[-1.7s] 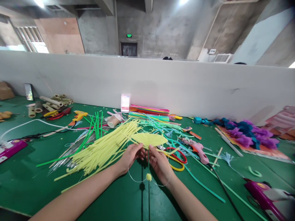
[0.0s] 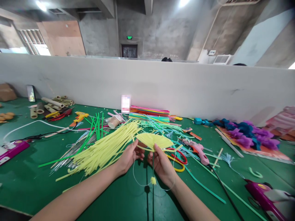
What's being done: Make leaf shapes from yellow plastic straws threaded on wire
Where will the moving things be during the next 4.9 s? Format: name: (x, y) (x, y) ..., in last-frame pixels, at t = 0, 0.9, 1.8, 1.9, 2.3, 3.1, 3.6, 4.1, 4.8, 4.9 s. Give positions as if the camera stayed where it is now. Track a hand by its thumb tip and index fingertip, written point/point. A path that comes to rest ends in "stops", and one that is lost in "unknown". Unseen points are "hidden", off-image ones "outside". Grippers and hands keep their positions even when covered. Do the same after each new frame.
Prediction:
yellow straw leaf on wire stem: (154, 142) (156, 141) (147, 143) (147, 143) (147, 143) (143, 145) (142, 144) (141, 144) (142, 141) (143, 140)
left hand: (139, 141)/(144, 147) (141, 144)/(145, 146) (145, 150)/(145, 153) (145, 151)/(145, 153) (144, 151)/(144, 153) (145, 154)/(147, 159) (143, 153)/(142, 158) (143, 153)/(141, 159) (144, 153)/(143, 155) (145, 153)/(143, 155)
right hand: (154, 145)/(153, 147) (157, 144)/(155, 147) (149, 150)/(147, 156) (150, 150)/(148, 157) (149, 150)/(148, 155) (145, 155)/(145, 160) (151, 152)/(152, 157) (161, 144)/(159, 148) (152, 154)/(151, 150) (149, 157)/(148, 151)

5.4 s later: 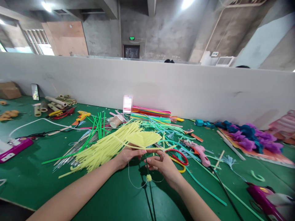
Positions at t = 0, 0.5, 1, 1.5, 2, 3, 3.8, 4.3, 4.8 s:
right hand: (147, 159)/(148, 153) (146, 161)/(146, 154) (151, 153)/(148, 155) (152, 152)/(148, 152) (154, 151)/(150, 152) (162, 145)/(160, 147) (165, 144)/(165, 144) (167, 143)/(166, 142) (168, 144)/(166, 142)

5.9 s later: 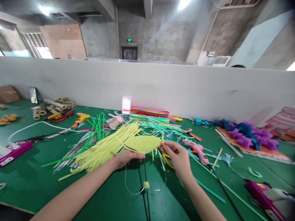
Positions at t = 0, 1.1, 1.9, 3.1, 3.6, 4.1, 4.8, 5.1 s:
yellow straw leaf on wire stem: (143, 145) (144, 144) (145, 144) (153, 155) (153, 157) (152, 157) (151, 166) (157, 179)
left hand: (144, 157)/(142, 160) (145, 156)/(143, 159) (144, 156)/(144, 157) (145, 153)/(142, 154) (144, 150)/(142, 149) (143, 148)/(141, 148) (141, 152)/(143, 148) (147, 158)/(147, 156)
right hand: (163, 145)/(162, 142) (166, 142)/(162, 142) (162, 145)/(158, 140) (151, 158)/(150, 154) (151, 160)/(149, 157) (150, 161)/(149, 158) (147, 164)/(148, 157) (145, 167)/(150, 153)

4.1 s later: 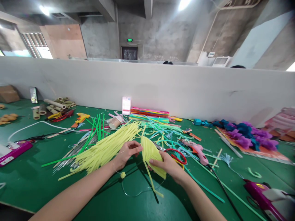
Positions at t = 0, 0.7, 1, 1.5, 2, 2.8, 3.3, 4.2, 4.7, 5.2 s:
yellow straw leaf on wire stem: (152, 157) (151, 166) (157, 179) (156, 180) (152, 189) stops
left hand: (143, 148)/(141, 148) (140, 152)/(142, 148) (146, 158)/(147, 156) (146, 158)/(146, 151) (145, 154)/(141, 160) (142, 158)/(137, 160) (142, 155)/(139, 154) (144, 152)/(139, 153) stops
right hand: (149, 161)/(149, 158) (146, 164)/(148, 157) (145, 167)/(149, 153) (142, 171)/(143, 159) (138, 183)/(136, 166) (137, 185)/(139, 164) (138, 182)/(142, 161) (140, 163)/(139, 163) (141, 160)/(143, 163) (141, 160)/(140, 164)

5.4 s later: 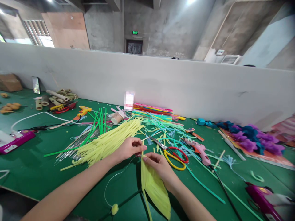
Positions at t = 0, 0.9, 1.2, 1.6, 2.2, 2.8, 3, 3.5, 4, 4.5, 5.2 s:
yellow straw leaf on wire stem: (154, 186) (156, 187) (156, 186) (157, 188) (156, 180) (157, 180) (157, 180) (157, 180) (157, 182) (157, 182) (156, 178)
left hand: (148, 148)/(142, 150) (150, 157)/(149, 158) (144, 142)/(144, 153) (147, 163)/(144, 166) (148, 157)/(144, 160) (148, 157)/(145, 160) (148, 157)/(145, 160) (149, 156)/(144, 158) (149, 154)/(146, 160) (148, 153)/(145, 159) (147, 147)/(144, 156)
right hand: (144, 156)/(142, 160) (145, 157)/(145, 161) (146, 157)/(144, 160) (147, 157)/(146, 160) (147, 156)/(148, 163) (146, 159)/(148, 162) (147, 158)/(147, 161) (147, 157)/(146, 157) (150, 154)/(148, 151) (150, 154)/(147, 151) (149, 153)/(147, 154)

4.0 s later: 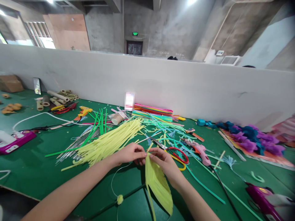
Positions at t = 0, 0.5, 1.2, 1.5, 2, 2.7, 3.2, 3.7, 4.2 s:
yellow straw leaf on wire stem: (158, 182) (157, 182) (156, 178) (156, 179) (157, 183) (157, 182) (157, 182) (162, 171) (163, 171)
left hand: (149, 154)/(146, 160) (148, 153)/(146, 160) (148, 147)/(144, 156) (147, 147)/(143, 156) (147, 153)/(143, 161) (147, 150)/(142, 159) (147, 156)/(142, 159) (145, 150)/(147, 156) (151, 165)/(150, 167)
right hand: (150, 155)/(148, 152) (150, 154)/(147, 151) (150, 153)/(147, 155) (148, 155)/(146, 158) (146, 157)/(143, 158) (147, 156)/(146, 157) (147, 157)/(146, 158) (159, 147)/(157, 146) (160, 146)/(158, 146)

